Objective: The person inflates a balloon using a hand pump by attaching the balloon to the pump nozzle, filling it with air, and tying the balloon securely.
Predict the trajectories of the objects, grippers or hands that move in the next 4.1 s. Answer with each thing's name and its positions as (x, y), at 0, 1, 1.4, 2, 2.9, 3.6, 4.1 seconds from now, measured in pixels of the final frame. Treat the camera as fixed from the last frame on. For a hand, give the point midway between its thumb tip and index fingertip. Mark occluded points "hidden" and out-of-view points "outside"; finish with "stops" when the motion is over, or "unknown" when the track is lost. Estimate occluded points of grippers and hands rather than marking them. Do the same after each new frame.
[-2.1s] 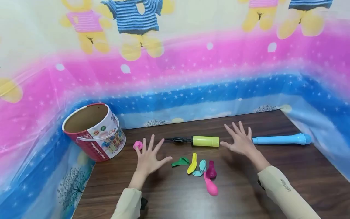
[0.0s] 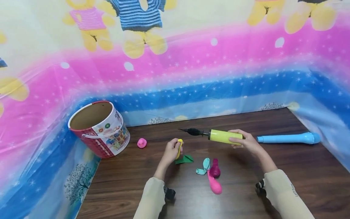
yellow-green hand pump with black nozzle: (215, 136) (211, 143) (206, 144) (190, 142) (182, 144) (178, 139) (181, 138)
yellow balloon: (179, 149) (178, 146) (171, 138) (160, 127) (152, 129) (143, 122) (139, 125)
left hand: (179, 141) (178, 146) (170, 138) (161, 124) (155, 125) (149, 124) (147, 125)
right hand: (223, 133) (219, 138) (213, 143) (197, 143) (187, 144) (187, 139) (189, 137)

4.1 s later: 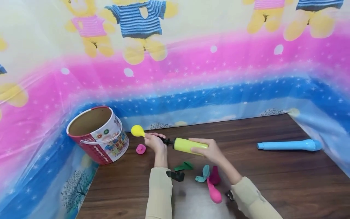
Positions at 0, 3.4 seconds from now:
yellow balloon: (138, 131) (131, 120)
left hand: (146, 131) (139, 124)

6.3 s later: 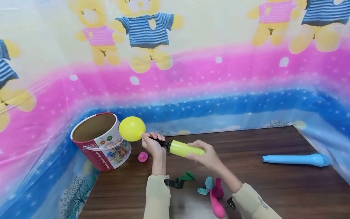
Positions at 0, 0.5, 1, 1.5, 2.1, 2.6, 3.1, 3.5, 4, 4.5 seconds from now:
yellow-green hand pump with black nozzle: (176, 148) (201, 155) (197, 157) (198, 161) stops
yellow balloon: (132, 129) (126, 121) (150, 122) (165, 120) (174, 119) (161, 121) (167, 118) (175, 122) (188, 124) (206, 144)
left hand: (145, 133) (140, 130) (159, 132) (174, 134) (185, 131) (169, 130) (175, 130) (182, 136) (188, 140) (193, 147)
right hand: (185, 148) (207, 154) (202, 155) (189, 142) (181, 135) (181, 157) (202, 139) (205, 129) (200, 123) (186, 135)

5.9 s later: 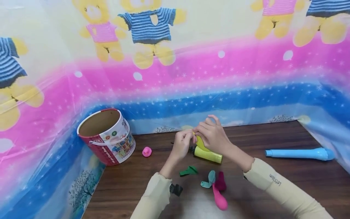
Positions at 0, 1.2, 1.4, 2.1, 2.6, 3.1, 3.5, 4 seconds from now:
yellow balloon: (202, 143) (211, 152) (213, 145) (207, 127) (199, 120) (203, 126) (203, 128) (222, 111)
left hand: (188, 136) (190, 138) (188, 137) (194, 139) (202, 134) (212, 138) (212, 137) (200, 140)
right hand: (190, 131) (202, 135) (211, 126) (198, 139) (204, 126) (213, 125) (215, 124) (227, 118)

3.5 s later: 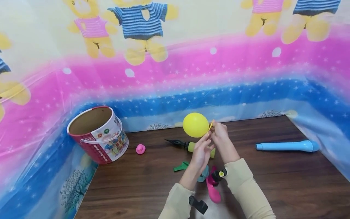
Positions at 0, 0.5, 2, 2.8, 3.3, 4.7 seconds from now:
yellow balloon: (196, 125) (214, 108) (197, 145) (205, 143) (226, 129) (247, 123)
left hand: (205, 133) (193, 136) (196, 131) (194, 137) (181, 152) (174, 163)
right hand: (207, 120) (219, 114) (213, 114) (207, 127) (232, 127) (211, 137)

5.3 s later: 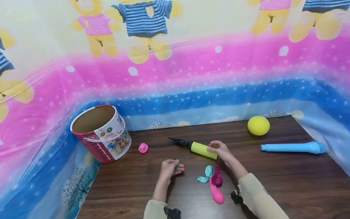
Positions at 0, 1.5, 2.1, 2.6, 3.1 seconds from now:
yellow-green hand pump with black nozzle: (197, 148) (199, 156) (201, 157) (197, 158) (191, 158)
dark green balloon: (177, 165) (169, 142) stops
left hand: (176, 158) (169, 136) (172, 137) stops
right hand: (204, 144) (214, 155) (211, 153) (207, 153) (204, 156)

